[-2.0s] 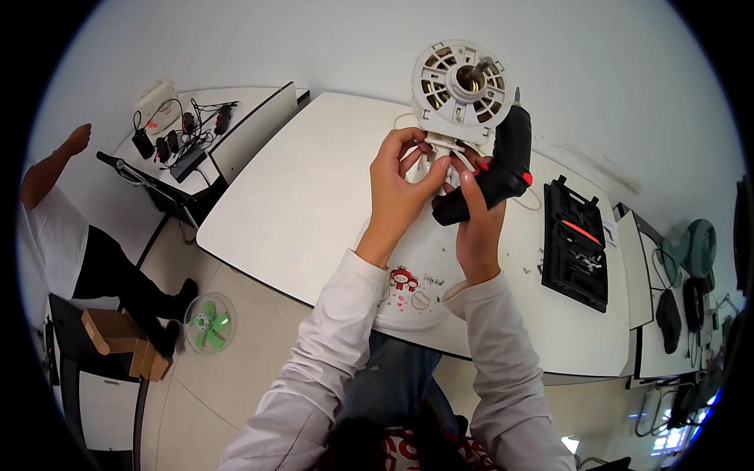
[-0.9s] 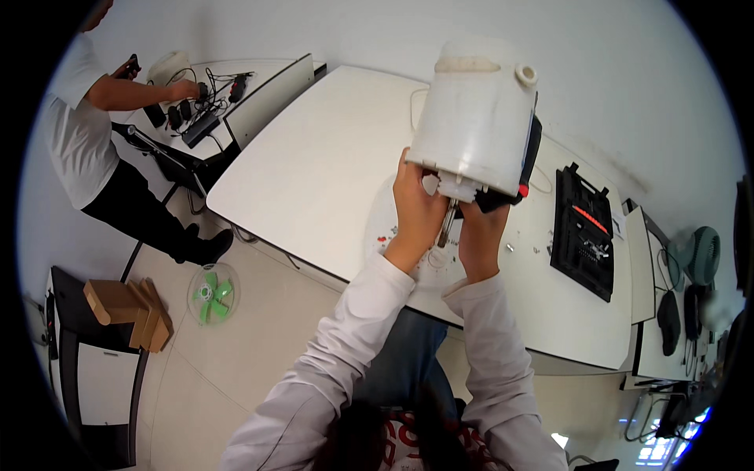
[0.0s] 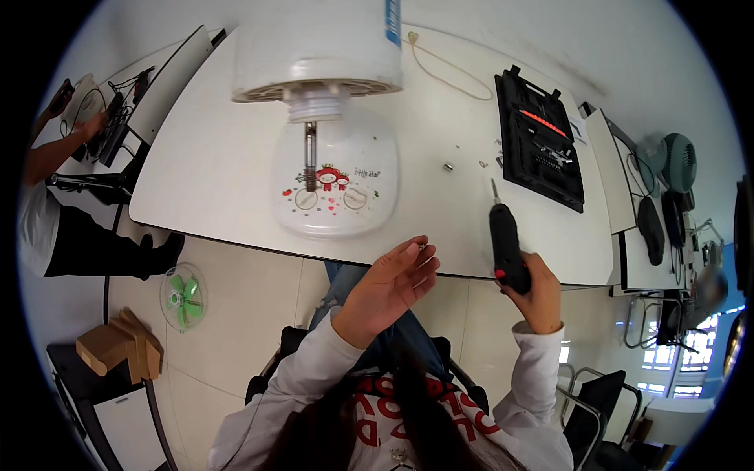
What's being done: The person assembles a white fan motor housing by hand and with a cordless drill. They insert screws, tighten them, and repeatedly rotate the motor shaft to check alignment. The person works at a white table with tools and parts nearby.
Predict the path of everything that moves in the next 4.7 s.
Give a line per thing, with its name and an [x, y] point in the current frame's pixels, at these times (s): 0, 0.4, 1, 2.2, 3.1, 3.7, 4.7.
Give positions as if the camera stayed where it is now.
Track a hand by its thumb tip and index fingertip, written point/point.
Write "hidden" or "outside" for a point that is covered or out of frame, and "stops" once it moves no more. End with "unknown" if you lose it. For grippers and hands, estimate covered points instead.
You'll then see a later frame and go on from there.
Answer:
white fan motor housing: [318, 45] [318, 45] [318, 45] [342, 15] outside outside outside
black and red cordless drill: [508, 251] [496, 227] [512, 250] stops
small metal screw: [422, 246] [423, 251] [401, 270] [409, 183] [361, 9] outside outside
left hand: [405, 246]/[420, 243] [410, 250]/[427, 246] [389, 275]/[408, 262] [319, 69]/[335, 56] [376, 60]/[344, 30] [277, 42]/[333, 56] [283, 35]/[286, 14]
right hand: [504, 286]/[519, 255] [495, 257]/[511, 217] [407, 281]/[411, 273] [399, 189]/[418, 184] [367, 19]/[376, 3] outside outside

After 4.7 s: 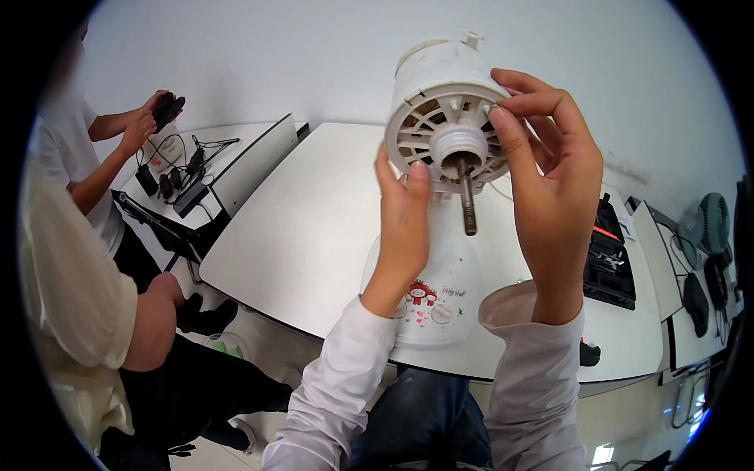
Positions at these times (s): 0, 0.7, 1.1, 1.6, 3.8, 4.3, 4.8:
white fan motor housing: [449, 113] [455, 113] [452, 104] [453, 103] hidden [449, 108] [449, 91]
small metal screw: [491, 107] [495, 114] [490, 112] [489, 121] hidden hidden [566, 170]
left hand: [416, 161]/[405, 136] [480, 196]/[455, 151] [467, 186]/[458, 144] [476, 183]/[445, 124] unknown
right hand: [499, 116]/[510, 111] [500, 123]/[507, 117] [498, 123]/[503, 115] [496, 131]/[502, 118] [566, 362]/[575, 354] [573, 356]/[578, 351] [561, 179]/[566, 158]

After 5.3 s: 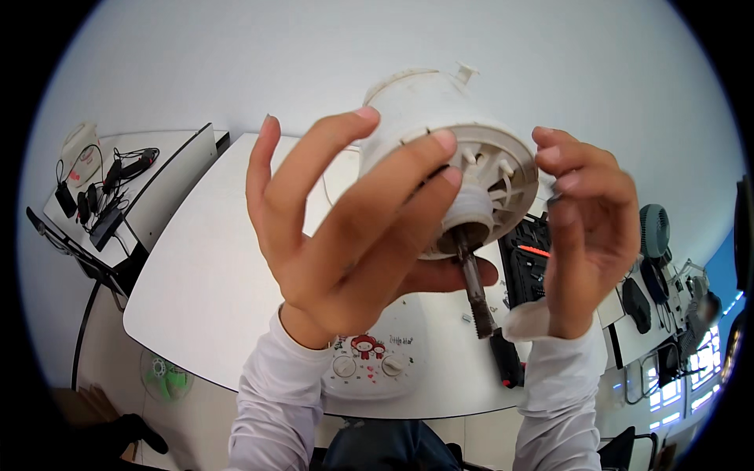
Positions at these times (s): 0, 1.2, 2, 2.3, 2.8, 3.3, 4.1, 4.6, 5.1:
white fan motor housing: [445, 155] [450, 161] [441, 156] [449, 157] [447, 153] [446, 152] [458, 156] [463, 153] [456, 158]
small metal screw: [555, 198] [530, 67] [517, 58] [525, 65] [542, 94] [540, 93] [537, 81] [576, 105] hidden
left hand: [486, 268]/[438, 175] [454, 230]/[410, 85] [433, 242]/[455, 139] [470, 249]/[472, 185] [467, 254]/[452, 229] [481, 255]/[449, 232] [490, 263]/[366, 41] [477, 263]/[410, 78] [472, 233]/[443, 120]
right hand: [554, 199]/[562, 172] [559, 80]/[534, 67] [526, 65]/[513, 60] [557, 76]/[527, 60] [569, 137]/[529, 88] [543, 125]/[523, 89] [552, 123]/[535, 86] [581, 124]/[569, 102] [455, 257]/[471, 242]

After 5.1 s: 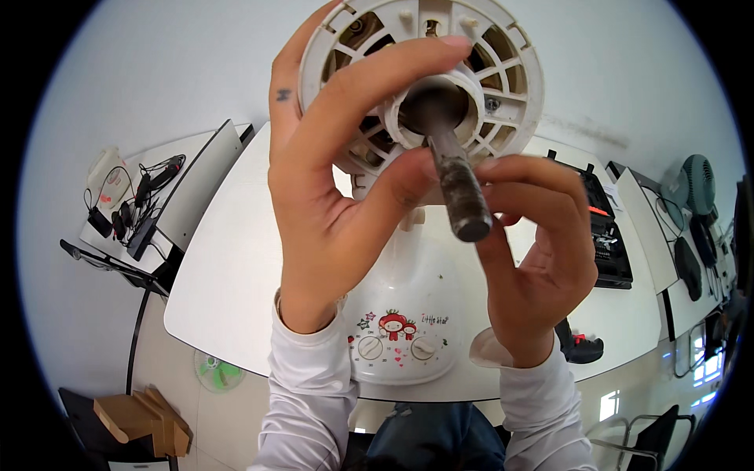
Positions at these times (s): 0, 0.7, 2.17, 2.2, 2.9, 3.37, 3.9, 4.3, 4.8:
small metal screw: hidden hidden [465, 219] [465, 219] [459, 207] [452, 185] [443, 161] stops
left hand: [463, 181]/[401, 44] [410, 160]/[392, 72] [412, 203]/[374, 59] [420, 206]/[380, 56] [436, 228]/[369, 26] [451, 228]/[377, 15] [441, 210]/[405, 16] [465, 212]/[412, 6] [465, 226]/[426, 18]
right hand: [468, 218]/[481, 196] [446, 232]/[468, 217] [455, 222]/[473, 206] [455, 222]/[473, 206] [452, 214]/[474, 194] [467, 201]/[494, 178] [443, 174]/[465, 149] [436, 179]/[455, 142] [451, 183]/[456, 143]

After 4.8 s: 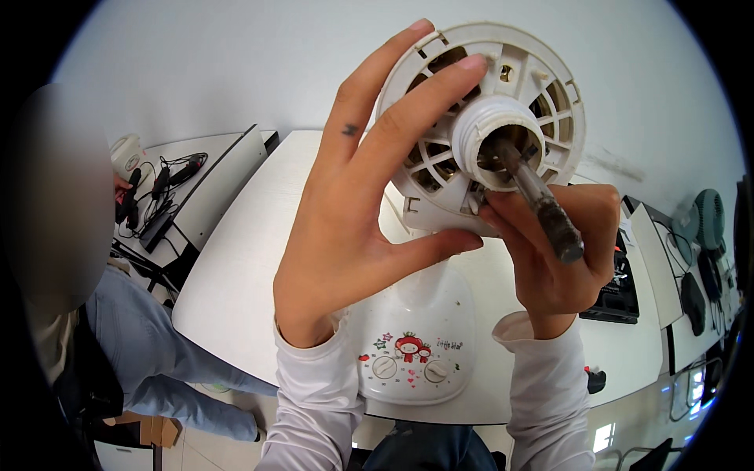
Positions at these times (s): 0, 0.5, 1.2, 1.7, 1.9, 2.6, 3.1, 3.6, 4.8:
white fan motor housing: [479, 121] [491, 122] [485, 125] [504, 117] [462, 129] [482, 127] [478, 130] [480, 128] [372, 88]
left hand: [493, 262]/[486, 65] [482, 202]/[490, 71] [483, 212]/[487, 59] [477, 212]/[510, 67] [440, 216]/[469, 72] [442, 197]/[491, 58] [449, 193]/[503, 58] [457, 191]/[502, 47] [315, 159]/[291, 112]
right hand: [482, 219]/[495, 184] [506, 211]/[523, 197] [488, 207]/[511, 195] [481, 213]/[500, 206] [452, 216]/[470, 204] [473, 197]/[493, 190] [473, 195]/[486, 186] [474, 193]/[491, 184] [438, 214]/[467, 206]

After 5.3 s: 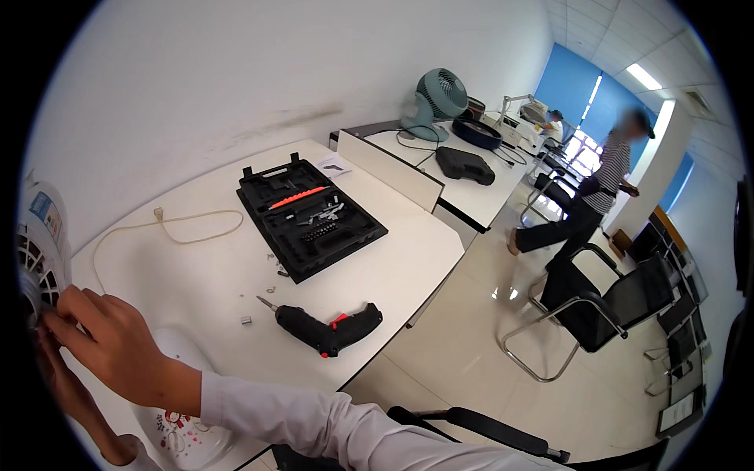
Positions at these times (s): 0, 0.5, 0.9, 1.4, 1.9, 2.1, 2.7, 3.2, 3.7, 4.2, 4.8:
white fan motor housing: [39, 245] [38, 258] [38, 279] [39, 272] [40, 279] [39, 277] [38, 275] [37, 277] [38, 277] [39, 274] [44, 261]
right hand: [75, 341]/[60, 312] [86, 359]/[65, 327] [100, 378]/[63, 332] [104, 391]/[65, 329] [122, 387]/[79, 345] [113, 384]/[71, 342] [104, 402]/[67, 336] [107, 402]/[70, 343] [107, 413]/[72, 345] [115, 397]/[83, 347] [108, 389]/[79, 332]

